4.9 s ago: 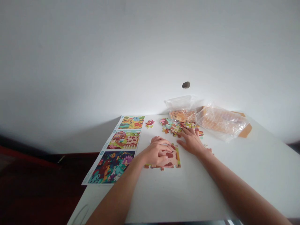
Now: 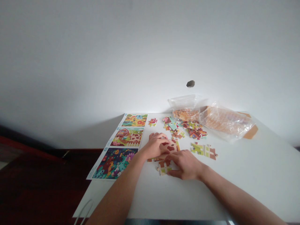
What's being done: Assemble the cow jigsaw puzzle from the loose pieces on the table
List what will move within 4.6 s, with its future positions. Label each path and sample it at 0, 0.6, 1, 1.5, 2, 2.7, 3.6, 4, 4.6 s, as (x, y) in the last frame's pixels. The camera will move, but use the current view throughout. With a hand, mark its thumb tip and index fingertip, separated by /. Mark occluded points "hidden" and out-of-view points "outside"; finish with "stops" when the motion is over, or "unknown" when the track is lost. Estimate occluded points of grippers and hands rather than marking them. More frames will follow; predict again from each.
fence corner puzzle piece: (210, 153) (210, 153) (210, 153) (210, 153) (210, 153) (210, 153) (210, 153) (210, 155) (195, 152)
green grass puzzle piece: (197, 149) (197, 149) (197, 149) (197, 149) (197, 149) (197, 149) (197, 149) (197, 149) (187, 142)
right hand: (170, 174)/(168, 164) (170, 173)/(160, 162) (169, 175)/(160, 164) (169, 176)/(161, 167) (168, 178)/(161, 164) (169, 170)/(164, 160) (170, 172)/(162, 166) (198, 150)/(199, 143) (193, 150)/(198, 147)

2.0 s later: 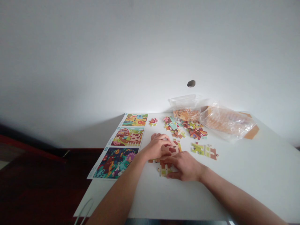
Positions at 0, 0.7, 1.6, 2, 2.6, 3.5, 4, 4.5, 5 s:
fence corner puzzle piece: (211, 153) (211, 153) (211, 153) (211, 155) (195, 152) (189, 155) (188, 156) (186, 166) (184, 165)
green grass puzzle piece: (198, 149) (198, 149) (198, 149) (198, 149) (187, 142) (184, 139) stops
left hand: (172, 154)/(173, 147) (170, 151)/(173, 148) (172, 154)/(173, 148) (172, 156)/(174, 148) (172, 156)/(174, 149) (172, 155)/(175, 149) (172, 155)/(175, 150) (171, 152)/(174, 148) (170, 148)/(172, 145)
right hand: (169, 177)/(161, 164) (169, 169)/(165, 160) (170, 171)/(162, 166) (199, 150)/(200, 143) (193, 149)/(199, 147) (184, 153)/(192, 150) (189, 161)/(187, 150) (185, 166)/(189, 158) (184, 169)/(185, 160)

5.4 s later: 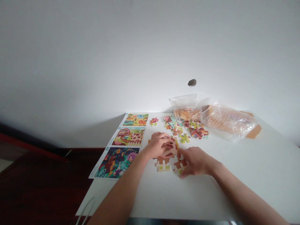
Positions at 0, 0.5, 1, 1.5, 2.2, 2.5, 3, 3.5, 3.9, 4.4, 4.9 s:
partly assembled cow puzzle: (165, 147) (165, 147) (165, 147) (165, 147) (165, 147) (165, 147) (165, 147) (165, 147) (165, 148) (166, 150) (168, 157)
white fence puzzle piece: (164, 165) (164, 165) (164, 165) (164, 165) (164, 165) (164, 165) (164, 165) (164, 165) (164, 166) (165, 169) (169, 179)
fence corner puzzle piece: (180, 167) (178, 165) (176, 163) (176, 163) (177, 164) (176, 164) (176, 164) (177, 164) (176, 165) (178, 168) (183, 177)
right hand: (182, 178)/(180, 158) (178, 173)/(179, 157) (175, 169)/(179, 156) (175, 170)/(177, 156) (177, 156)/(176, 156) (177, 157)/(173, 157) (176, 161)/(168, 158) (175, 161)/(168, 158) (177, 160)/(171, 158) (179, 160)/(177, 163) (188, 144)/(184, 138)

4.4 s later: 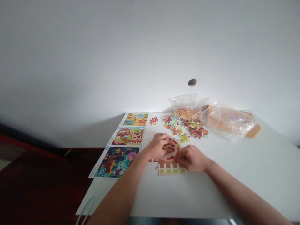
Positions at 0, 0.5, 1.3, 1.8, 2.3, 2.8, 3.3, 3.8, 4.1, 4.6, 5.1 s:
partly assembled cow puzzle: (166, 149) (168, 156) (169, 158) (169, 158) (169, 158) (169, 158) (171, 158) stops
white fence puzzle piece: (165, 169) (169, 179) (169, 180) (169, 180) (169, 180) (169, 180) (171, 181) stops
fence corner puzzle piece: (179, 167) (183, 176) (183, 180) (183, 180) (183, 180) (183, 180) (186, 181) stops
green grass puzzle piece: (184, 138) (184, 139) (184, 141) (186, 140) (176, 142) (169, 139) (169, 140) (170, 142) stops
left hand: (173, 149)/(175, 147) (166, 142)/(174, 145) (169, 150)/(173, 149) (170, 151)/(175, 145) (170, 141)/(173, 132) (164, 137)/(165, 134) (164, 139)/(166, 136) (166, 139)/(167, 137) (166, 141)/(168, 139) (168, 141)/(170, 141) (164, 140)/(170, 140)
right hand: (180, 159)/(177, 162) (188, 143)/(184, 138) (189, 144)/(183, 138) (189, 137)/(187, 135) (180, 141)/(182, 139) (180, 152)/(176, 134) (182, 152)/(175, 140) (182, 152)/(174, 143) stops

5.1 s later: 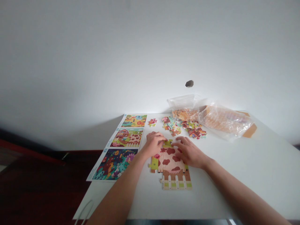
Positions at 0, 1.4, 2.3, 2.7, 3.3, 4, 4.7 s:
white fence puzzle piece: (170, 182) (171, 185) (171, 182) (171, 182) (177, 175) hidden hidden
fence corner puzzle piece: (185, 182) (186, 184) (186, 180) (186, 180) (191, 173) hidden hidden
green grass puzzle piece: (168, 144) (168, 145) (168, 144) (169, 142) (171, 139) stops
fence and grass puzzle piece: (175, 131) (175, 132) (178, 136) (171, 145) (167, 155) (163, 171) (162, 177)
left hand: (163, 141)/(168, 141) (168, 148)/(169, 144) (170, 152)/(170, 142) (168, 139)/(169, 140) (168, 147)/(172, 143) (165, 145)/(172, 145) (165, 145)/(172, 146)
right hand: (178, 153)/(172, 146) (178, 137)/(176, 128) (180, 139)/(183, 142) (172, 152)/(178, 153) (177, 154)/(171, 151) (168, 180)/(161, 169) (169, 181)/(164, 167)

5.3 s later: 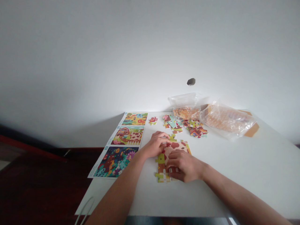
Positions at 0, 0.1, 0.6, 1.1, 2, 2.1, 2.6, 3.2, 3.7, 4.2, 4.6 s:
left hand: (167, 144)/(173, 144) (167, 144)/(173, 144) (167, 144)/(173, 144) (165, 144)/(173, 144) (166, 144)/(173, 144) (166, 144)/(173, 144) (166, 144)/(173, 144) (165, 141)/(169, 140) stops
right hand: (171, 175)/(168, 174) (171, 175)/(168, 174) (176, 172)/(165, 175) (170, 188)/(160, 172) (170, 185)/(160, 172) (170, 186)/(160, 172) (170, 177)/(163, 172) (179, 162)/(173, 155) (174, 155)/(171, 153) (178, 141)/(176, 142) (183, 136)/(179, 133)

